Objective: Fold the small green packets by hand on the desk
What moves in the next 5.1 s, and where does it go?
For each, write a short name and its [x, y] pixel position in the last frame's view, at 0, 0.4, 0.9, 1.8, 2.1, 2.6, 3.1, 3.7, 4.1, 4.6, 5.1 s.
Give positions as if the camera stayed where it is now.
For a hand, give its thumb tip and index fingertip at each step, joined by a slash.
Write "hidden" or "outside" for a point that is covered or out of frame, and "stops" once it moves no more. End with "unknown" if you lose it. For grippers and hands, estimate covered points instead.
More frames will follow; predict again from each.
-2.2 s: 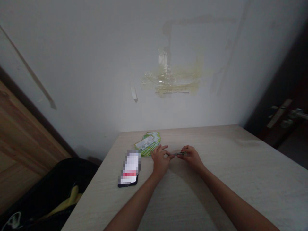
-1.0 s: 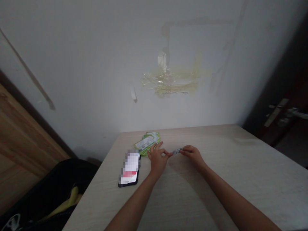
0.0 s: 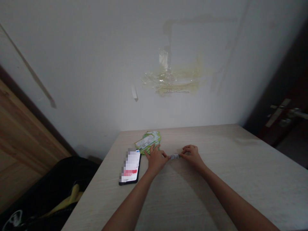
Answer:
small green and white packet: [175, 157] [175, 157] [175, 158] [174, 158] [174, 157] [174, 157] [174, 157] [174, 156] [175, 156] [180, 150] [192, 144]
left hand: [170, 158]/[167, 159] [169, 158]/[170, 153] [174, 159]/[172, 157] [170, 159]/[171, 157] [169, 159]/[169, 156] [166, 157]/[167, 156] [166, 157]/[165, 156] [166, 156]/[166, 155] [168, 155]/[167, 154] stops
right hand: [180, 154]/[181, 155] [181, 156]/[179, 152] [177, 157]/[177, 155] [178, 158]/[177, 156] [180, 158]/[178, 155] [181, 156]/[179, 154] [182, 155]/[179, 154] [181, 155]/[181, 156] [182, 155]/[179, 155] [186, 151]/[184, 150] [198, 147]/[196, 146]

